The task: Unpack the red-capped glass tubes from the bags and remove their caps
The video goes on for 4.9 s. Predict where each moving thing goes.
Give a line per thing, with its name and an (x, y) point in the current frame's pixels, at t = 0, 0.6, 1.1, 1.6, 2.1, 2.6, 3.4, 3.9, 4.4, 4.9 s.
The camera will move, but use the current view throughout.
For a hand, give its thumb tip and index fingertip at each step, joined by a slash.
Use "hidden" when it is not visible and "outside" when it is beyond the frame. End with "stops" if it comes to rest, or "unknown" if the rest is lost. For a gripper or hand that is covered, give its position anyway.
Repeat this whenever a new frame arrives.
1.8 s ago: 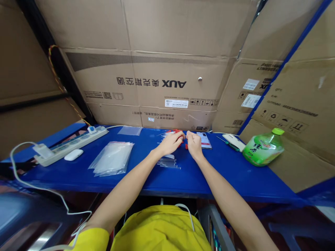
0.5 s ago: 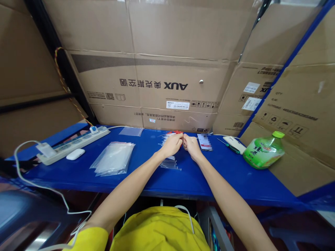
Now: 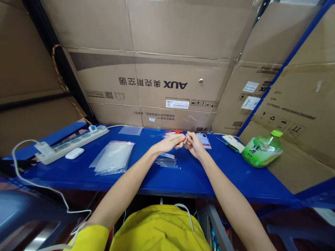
red-capped glass tube: (186, 138) (187, 136) (167, 131) (168, 131) (171, 132) hidden hidden hidden hidden hidden
red-capped glass tube: hidden hidden hidden hidden hidden (177, 137) (174, 133) (171, 130) (178, 130) (182, 133)
left hand: (186, 137)/(183, 145) (185, 134)/(186, 138) (165, 125)/(165, 125) (166, 128)/(165, 130) (171, 133)/(169, 133) (178, 137)/(176, 138) (178, 146)/(180, 145) (174, 129)/(174, 127) (177, 128)/(176, 127) (183, 138)/(184, 140)
right hand: (187, 131)/(192, 142) (195, 128)/(196, 139) (175, 144)/(175, 143) (168, 151)/(170, 152) (168, 151)/(170, 152) (180, 140)/(180, 138) (186, 145)/(189, 145) (185, 146)/(187, 144) (182, 133)/(180, 140) (184, 131)/(183, 140)

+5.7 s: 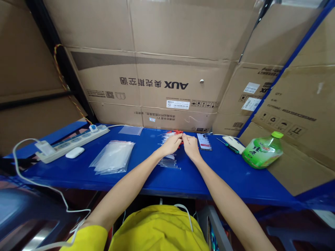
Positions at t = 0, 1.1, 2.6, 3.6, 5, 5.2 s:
right hand: (183, 133)/(180, 143) (185, 132)/(188, 142) (187, 130)/(190, 141) (184, 132)/(183, 143) (193, 128)/(193, 141) (195, 131)/(191, 142)

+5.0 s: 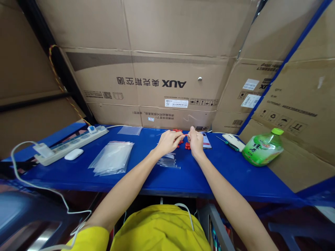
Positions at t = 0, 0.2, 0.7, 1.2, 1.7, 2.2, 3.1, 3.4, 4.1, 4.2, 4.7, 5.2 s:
left hand: (184, 137)/(182, 142) (184, 136)/(181, 141) (184, 137)/(182, 144) (181, 137)/(182, 140) (182, 139)/(183, 142) (182, 141)/(186, 141) (183, 138)/(184, 143) (180, 137)/(181, 142) (181, 137)/(184, 141) (183, 136)/(184, 141) (185, 138)/(181, 144) (178, 135)/(176, 140)
right hand: (192, 127)/(192, 140) (193, 130)/(190, 141) (187, 131)/(186, 142) (183, 131)/(183, 142) (185, 130)/(185, 142) (185, 130)/(184, 143) (187, 129)/(188, 142) (185, 131)/(187, 142) (186, 130)/(188, 141) (188, 129)/(190, 141) (186, 130)/(191, 140) (192, 129)/(192, 141)

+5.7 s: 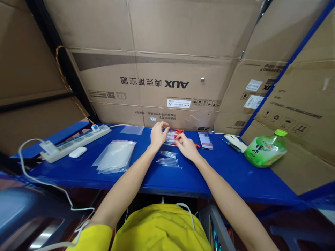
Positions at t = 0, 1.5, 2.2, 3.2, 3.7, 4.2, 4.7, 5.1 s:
left hand: (168, 127)/(169, 127) (182, 148)/(182, 145) (180, 146)/(180, 144) (185, 137)/(184, 139) (188, 140)/(180, 147) (187, 137)/(180, 145) (187, 134)/(178, 144) (192, 137)/(183, 147)
right hand: (177, 141)/(176, 140) (193, 135)/(194, 134) (194, 140)/(194, 141) (190, 129)/(189, 141) (186, 128)/(192, 140) (190, 126)/(191, 137) (185, 133)/(181, 139) (191, 133)/(188, 139)

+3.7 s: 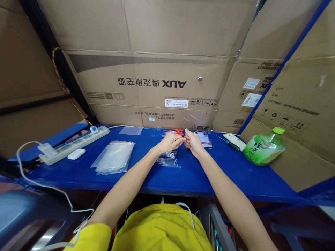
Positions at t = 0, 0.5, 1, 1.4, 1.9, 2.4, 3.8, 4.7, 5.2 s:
red-capped glass tube: (185, 138) (185, 137) (181, 136) (187, 138) (186, 135) (166, 118) (173, 129) (181, 130) (177, 131)
left hand: (186, 140)/(179, 147) (185, 137)/(178, 145) (185, 133)/(177, 144) (190, 137)/(181, 146) (188, 135)/(180, 144) (166, 117)/(162, 132) (173, 133)/(178, 129) (176, 135)/(179, 138) (175, 134)/(177, 136)
right hand: (184, 128)/(190, 139) (188, 125)/(189, 137) (183, 133)/(180, 139) (189, 132)/(187, 139) (190, 128)/(185, 137) (209, 122)/(201, 133) (174, 127)/(173, 134) (182, 124)/(181, 134) (178, 124)/(180, 136)

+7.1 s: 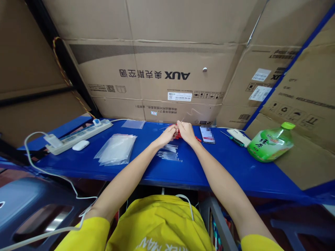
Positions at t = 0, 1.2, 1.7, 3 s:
red-capped glass tube: (177, 126) (181, 125) (183, 123) (177, 125)
left hand: (178, 130)/(177, 131) (182, 125)/(180, 133) (180, 125)/(176, 132) (175, 127)/(177, 129)
right hand: (178, 120)/(179, 131) (184, 116)/(187, 126) (189, 115)/(188, 126) (179, 119)/(178, 131)

